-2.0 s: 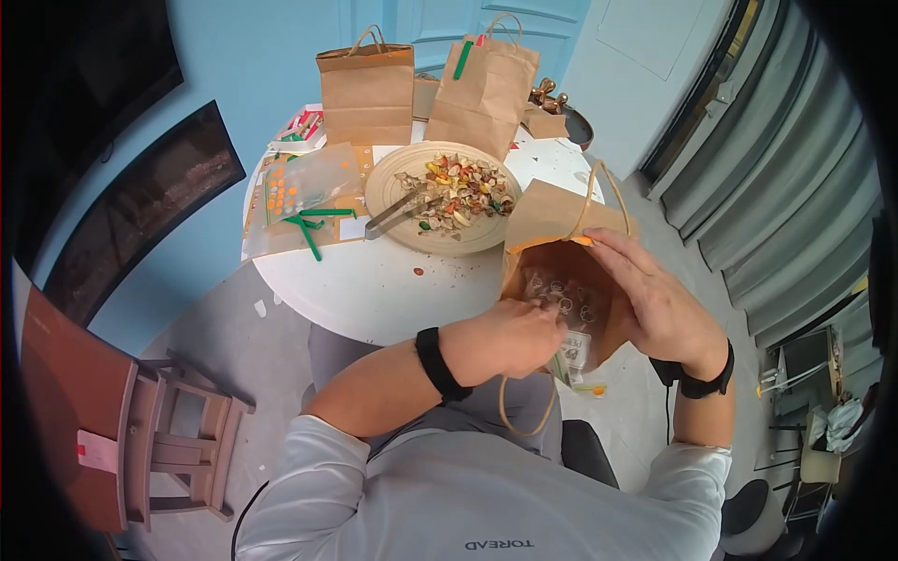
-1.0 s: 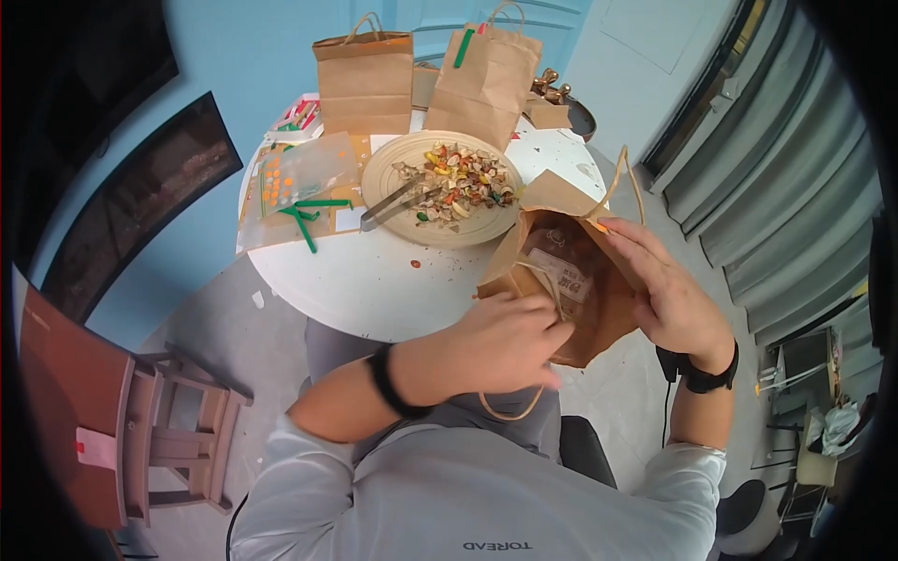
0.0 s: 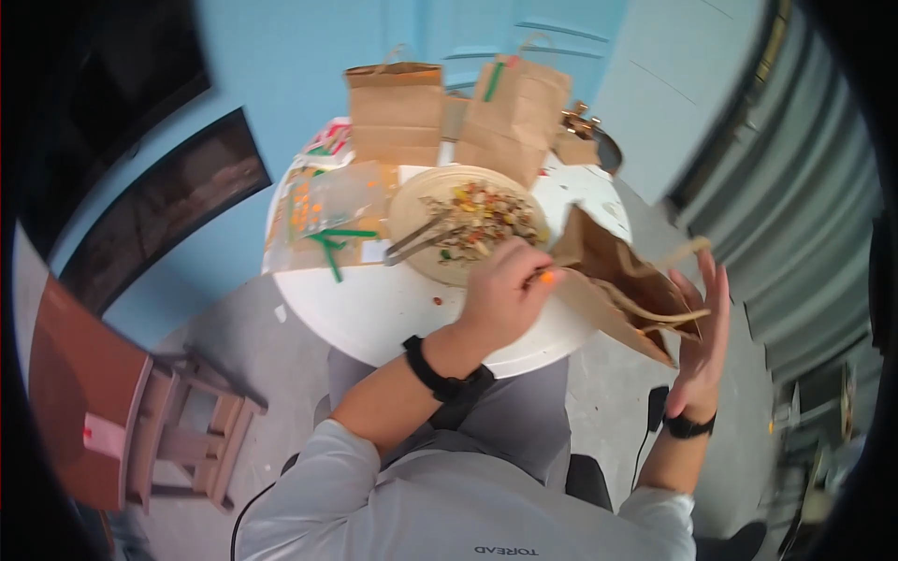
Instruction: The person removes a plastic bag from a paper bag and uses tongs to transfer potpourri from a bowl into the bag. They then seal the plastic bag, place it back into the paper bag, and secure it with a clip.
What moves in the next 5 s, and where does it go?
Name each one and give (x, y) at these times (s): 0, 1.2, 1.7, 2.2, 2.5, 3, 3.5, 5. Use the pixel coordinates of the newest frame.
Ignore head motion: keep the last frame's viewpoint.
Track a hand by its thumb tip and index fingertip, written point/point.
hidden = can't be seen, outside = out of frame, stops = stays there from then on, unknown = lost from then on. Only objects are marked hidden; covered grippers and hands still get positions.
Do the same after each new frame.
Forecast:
brown paper bag with orange rim: (620, 288) (594, 315) (576, 349) (573, 377) (570, 374) (599, 361) (665, 205) (607, 144)
green sealing clip: (327, 250) (355, 248) (436, 281) (577, 328) (558, 325) (584, 328) (666, 151) (596, 102)
left hand: (559, 275)/(545, 268) (354, 274)/(355, 254) (490, 355)/(456, 335) (571, 381)/(560, 305) (558, 376)/(560, 314) (537, 392)/(542, 253) (404, 338)/(394, 314) (405, 334)/(396, 328)
right hand: (668, 409)/(719, 261) (662, 331)/(670, 319) (647, 352)/(652, 341) (636, 369)/(641, 357) (641, 369)/(648, 357) (662, 359)/(670, 346) (718, 193)/(718, 187) (681, 135)/(684, 142)

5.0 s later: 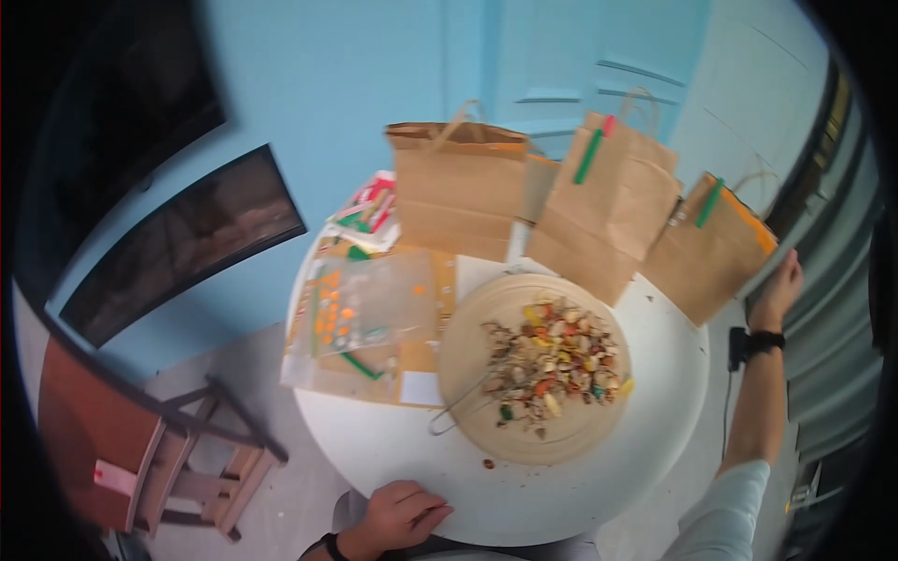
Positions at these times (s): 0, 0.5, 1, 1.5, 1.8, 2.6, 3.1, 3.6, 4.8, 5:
clear zip bag with orange dots: (368, 302) (368, 302) (362, 301) (363, 316) (547, 526) outside outside outside (574, 540) (575, 535)
left hand: (448, 508)/(439, 504) (442, 514)/(434, 507) (438, 512)/(432, 507) (438, 512)/(435, 509) (446, 515)/(439, 501) outside outside outside (539, 546)/(545, 540) (544, 545)/(550, 536)
right hand: (787, 251)/(785, 255) (465, 280)/(451, 233) (383, 346)/(394, 323) (434, 344)/(440, 346) (578, 526)/(579, 526) outside/(622, 552) outside/(567, 545) (643, 558)/(664, 529) outside outside

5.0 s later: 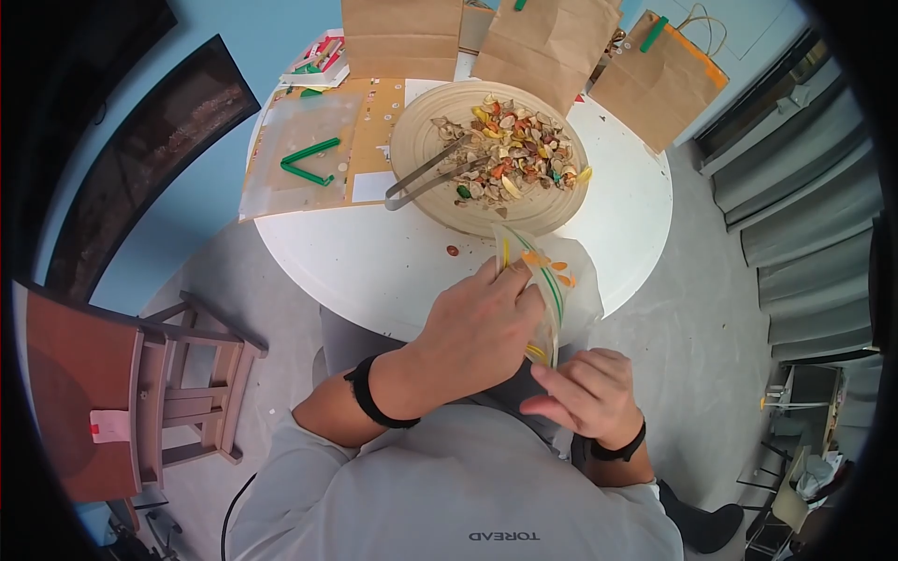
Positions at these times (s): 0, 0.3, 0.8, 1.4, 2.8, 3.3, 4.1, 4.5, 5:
clear zip bag with orange dots: (554, 297) (577, 300) (588, 280) (623, 222) (585, 202) (585, 211) (577, 205) (569, 206) (567, 203)
metal tongs: (425, 178) (425, 178) (425, 178) (425, 178) (382, 198) (413, 184) (434, 174) (481, 143) (477, 141)
left hand: (521, 321)/(526, 307) (528, 341)/(544, 334) (540, 334)/(550, 317) (422, 233)/(422, 230) (361, 233)/(342, 199) (383, 216)/(377, 185) (418, 199)/(412, 171) (458, 155)/(451, 143) (451, 155)/(442, 144)
right hand: (535, 389)/(534, 368) (584, 368)/(595, 354) (587, 337)/(598, 318) (630, 285)/(636, 283) (579, 265)/(586, 258) (598, 269)/(602, 262) (573, 270)/(575, 263) (569, 268)/(566, 266) (560, 268)/(556, 262)

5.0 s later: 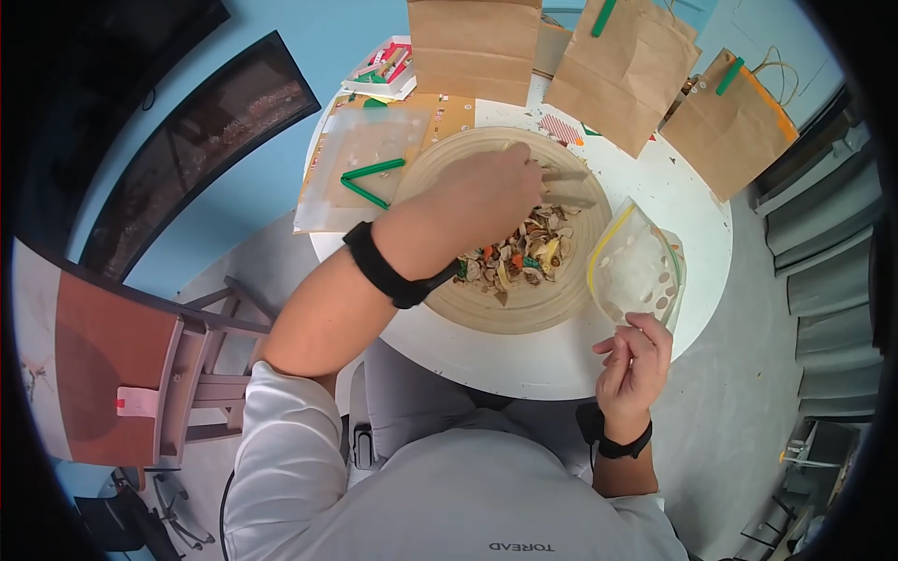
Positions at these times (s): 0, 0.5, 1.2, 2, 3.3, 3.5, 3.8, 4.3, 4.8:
clear zip bag with orange dots: (637, 269) (633, 264) (618, 274) (617, 273) (614, 279) (616, 279) (614, 274) (609, 275) (607, 276)
metal tongs: (553, 187) (475, 141) (480, 195) (514, 220) (576, 271) (555, 259) (461, 234) (474, 231) (476, 225)
left hand: (526, 202)/(517, 187) (450, 158)/(446, 146) (453, 200)/(457, 185) (463, 231)/(474, 207) (514, 280)/(547, 252) (495, 267)/(515, 229) (417, 255)/(416, 223) (442, 248)/(448, 221) (441, 242)/(449, 217)
right hand: (620, 334)/(618, 329) (615, 339)/(613, 331) (590, 335)/(589, 332) (587, 333)/(588, 329) (585, 342)/(583, 337) (590, 343)/(587, 337) (587, 345)/(582, 337) stops

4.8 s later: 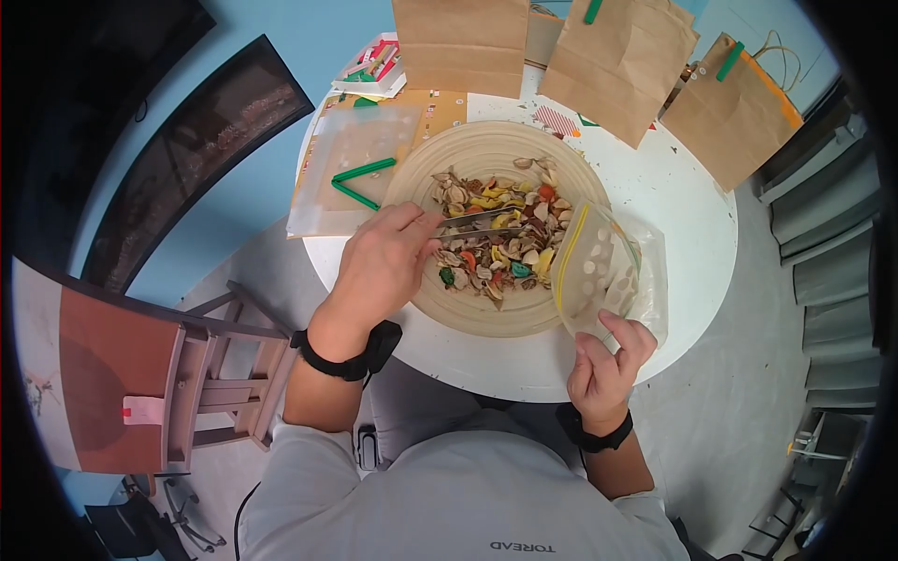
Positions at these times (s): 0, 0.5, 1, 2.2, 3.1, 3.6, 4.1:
metal tongs: (467, 226) (553, 263) (419, 233) (462, 225) (519, 254) (422, 260) (441, 232)
left hand: (432, 244)/(438, 218) (501, 277)/(521, 242) (379, 266)/(378, 230) (419, 242)/(426, 218) (461, 279)/(477, 235) (382, 286)/(382, 252) (402, 257)/(410, 224)

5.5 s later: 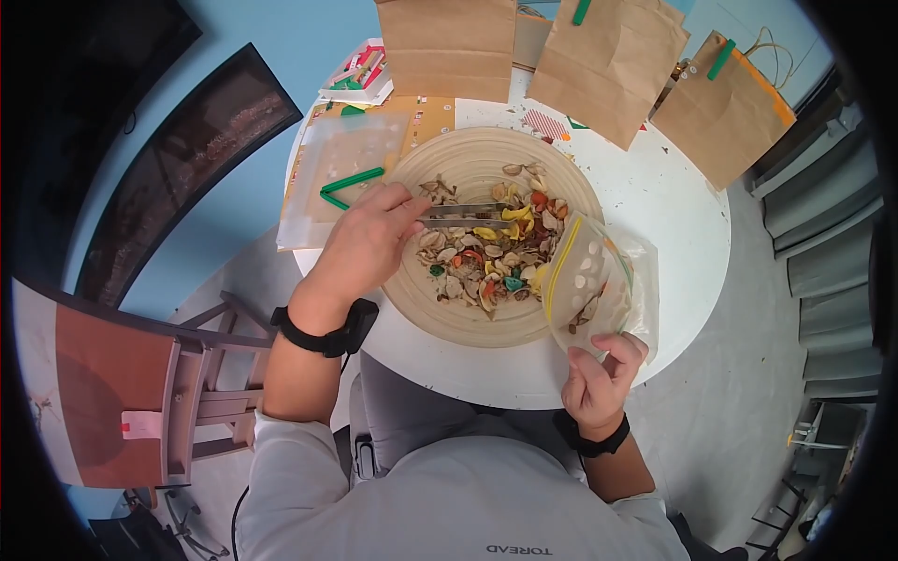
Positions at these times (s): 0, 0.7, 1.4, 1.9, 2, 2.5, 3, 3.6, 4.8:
clear zip bag with orange dots: (598, 286) (603, 289) (603, 288) (601, 285) (601, 285) (618, 291) stops
metal tongs: (457, 216) (524, 264) (447, 225) (459, 227) (466, 227) (523, 267) (486, 263) (478, 242) (487, 246)
left hand: (417, 230)/(427, 205) (465, 278)/(488, 239) (401, 241)/(414, 215) (408, 245)/(420, 218) (416, 247)/(429, 218) (472, 287)/(502, 246) (451, 287)/(461, 255) (433, 263)/(448, 237) (444, 264)/(456, 234)
right hand: (575, 361)/(566, 354) (577, 361)/(570, 354) (584, 364)/(575, 357) (577, 357)/(573, 350) (576, 358)/(572, 349) (597, 363)/(592, 359) (594, 360)/(591, 358) (581, 354)/(578, 344) (590, 362)/(585, 355)

